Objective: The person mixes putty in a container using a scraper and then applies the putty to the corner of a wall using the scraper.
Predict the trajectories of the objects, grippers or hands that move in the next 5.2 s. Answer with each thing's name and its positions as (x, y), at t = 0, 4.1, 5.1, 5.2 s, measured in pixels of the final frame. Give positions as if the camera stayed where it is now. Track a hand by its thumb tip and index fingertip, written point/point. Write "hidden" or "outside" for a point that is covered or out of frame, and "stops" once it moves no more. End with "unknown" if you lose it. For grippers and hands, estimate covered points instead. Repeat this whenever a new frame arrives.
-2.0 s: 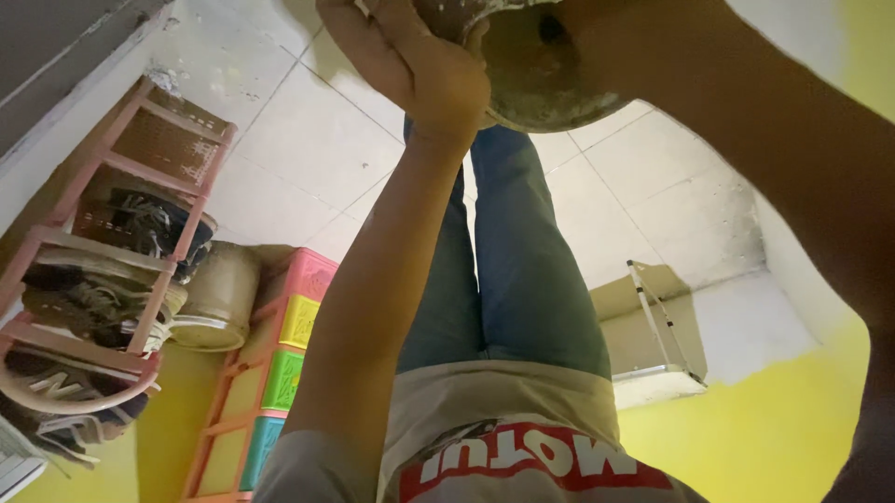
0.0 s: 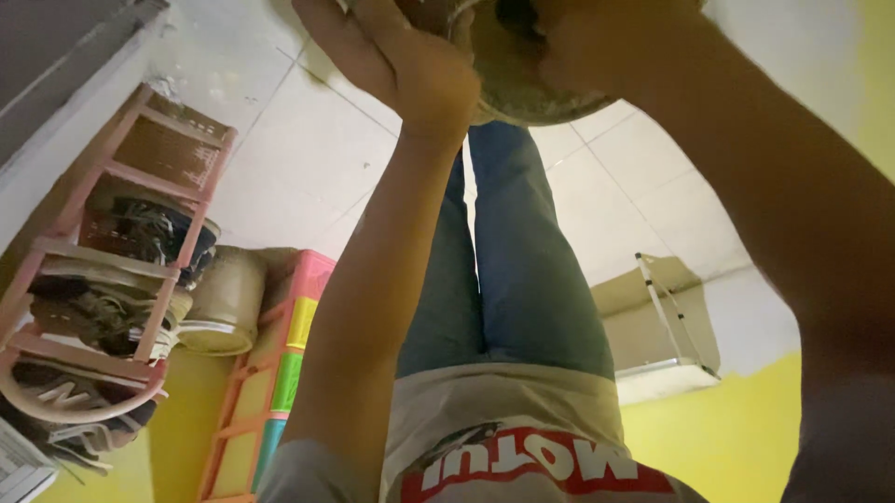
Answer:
wide brown scraper with putty: (436, 14) outside outside outside

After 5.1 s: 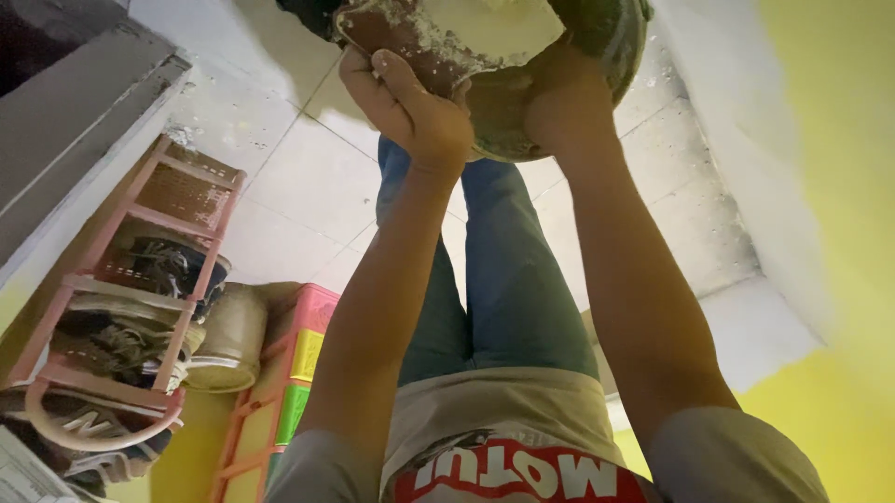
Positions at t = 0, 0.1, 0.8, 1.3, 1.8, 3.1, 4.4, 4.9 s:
wide brown scraper with putty: (447, 31) (453, 29) (443, 17) (440, 37) (444, 23) (448, 12) (439, 23) (447, 30)
left hand: (381, 60)/(382, 33) (380, 56)/(385, 33) (374, 53)/(384, 37) (370, 60)/(380, 44) (378, 62)/(381, 37) (446, 52)/(381, 44) (378, 58)/(379, 38) (384, 63)/(377, 36)
right hand: (536, 85)/(536, 73) (540, 86)/(540, 75) (523, 95)/(525, 88) (540, 83)/(567, 37) (545, 111)/(567, 115) (539, 70)/(563, 68) (536, 42)/(552, 20) (529, 124)/(539, 116)

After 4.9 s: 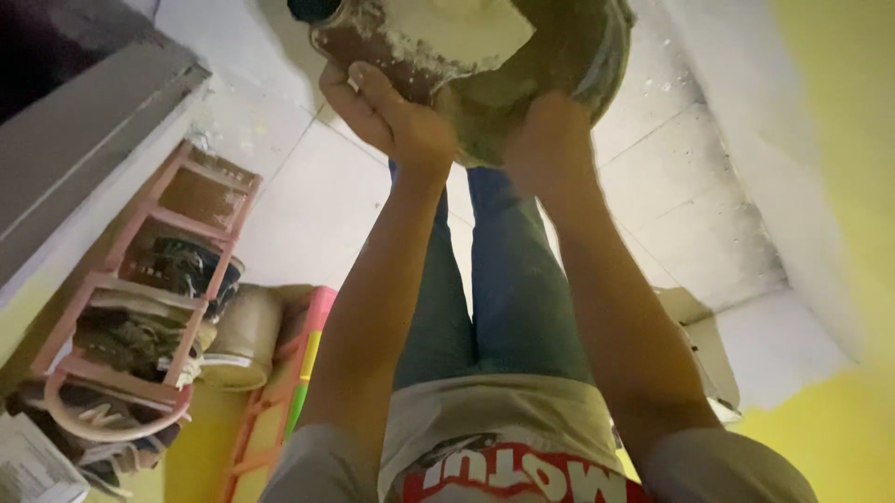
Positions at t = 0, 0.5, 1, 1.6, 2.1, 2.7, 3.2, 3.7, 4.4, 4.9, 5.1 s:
wide brown scraper with putty: (420, 39) (412, 29) (415, 38) (420, 33) (419, 35) (424, 37) (422, 38) (417, 33) (422, 32) (399, 34) (368, 42)
putty knife with dark handle: hidden hidden hidden hidden hidden hidden hidden hidden hidden (514, 99) (544, 86)
left hand: (357, 73)/(353, 47) (352, 70)/(349, 48) (352, 76)/(359, 58) (350, 72)/(357, 50) (349, 71)/(359, 55) (356, 71)/(355, 49) (356, 71)/(357, 52) (348, 67)/(349, 41) (353, 73)/(360, 51) (335, 78)/(331, 55) (302, 85)/(302, 61)
right hand: (514, 129)/(525, 122) (499, 133)/(503, 126) (538, 88)/(548, 28) (523, 110)/(518, 98) (529, 124)/(528, 125) (532, 89)/(537, 86) (513, 74)/(523, 68) (490, 73)/(503, 64) (484, 78)/(503, 61) (540, 74)/(569, 45) (593, 60)/(638, 33)

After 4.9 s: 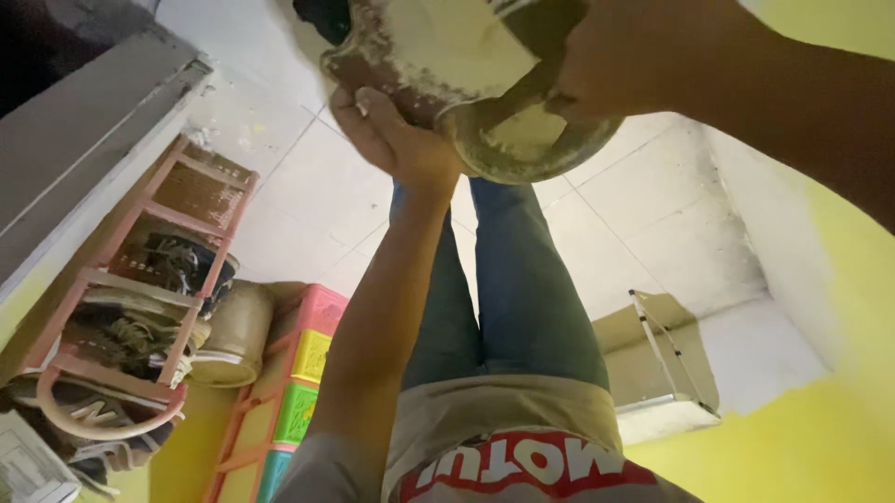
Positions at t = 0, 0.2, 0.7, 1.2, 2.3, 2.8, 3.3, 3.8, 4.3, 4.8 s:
wide brown scraper with putty: (428, 59) (401, 68) (430, 152) (583, 374) outside hidden hidden hidden hidden hidden
putty knife with dark handle: (534, 126) (564, 116) (624, 153) (716, 366) outside outside outside outside hidden outside
left hand: (364, 98)/(360, 75) (335, 107)/(336, 83) (346, 186)/(350, 161) (461, 426)/(463, 382) unknown
right hand: (562, 105)/(590, 78) (613, 96)/(656, 72) (682, 192)/(679, 185) (770, 402)/(819, 416) outside outside outside outside outside outside

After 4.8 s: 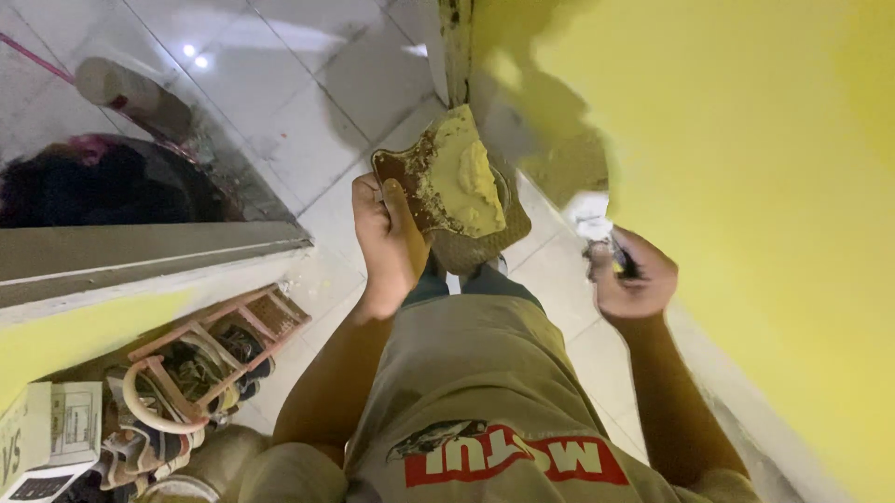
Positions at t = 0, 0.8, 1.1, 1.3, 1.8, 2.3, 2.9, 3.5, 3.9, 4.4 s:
wide brown scraper with putty: (443, 179) (478, 153) (467, 177) (452, 195) (426, 217) (430, 215) (448, 211) (448, 213) (431, 223) (385, 264)
putty knife with dark handle: (578, 189) (582, 238) (559, 224) (534, 213) (509, 217) (491, 208) (512, 211) (520, 211) (514, 204) (460, 227)
open putty bucket: (480, 193) (480, 193) (480, 193) (480, 193) (480, 193) (480, 193) (471, 192) (474, 197) (459, 200) (410, 242)
left hand: (391, 181)/(401, 185) (425, 157)/(434, 160) (426, 186)/(435, 191) (416, 207)/(427, 214) (402, 229)/(410, 231) (410, 228)/(413, 222) (431, 220)/(433, 217) (430, 226)/(431, 222) (415, 243)/(418, 238) (379, 294)/(378, 282)
right hand: (605, 251)/(599, 239) (606, 247)/(617, 242) (561, 265)/(567, 256) (529, 260)/(536, 262) (486, 244)/(494, 251) (466, 233)/(474, 232) (481, 228)/(488, 233) (485, 229)/(497, 225) (480, 234)/(492, 222) (435, 269)/(444, 246)

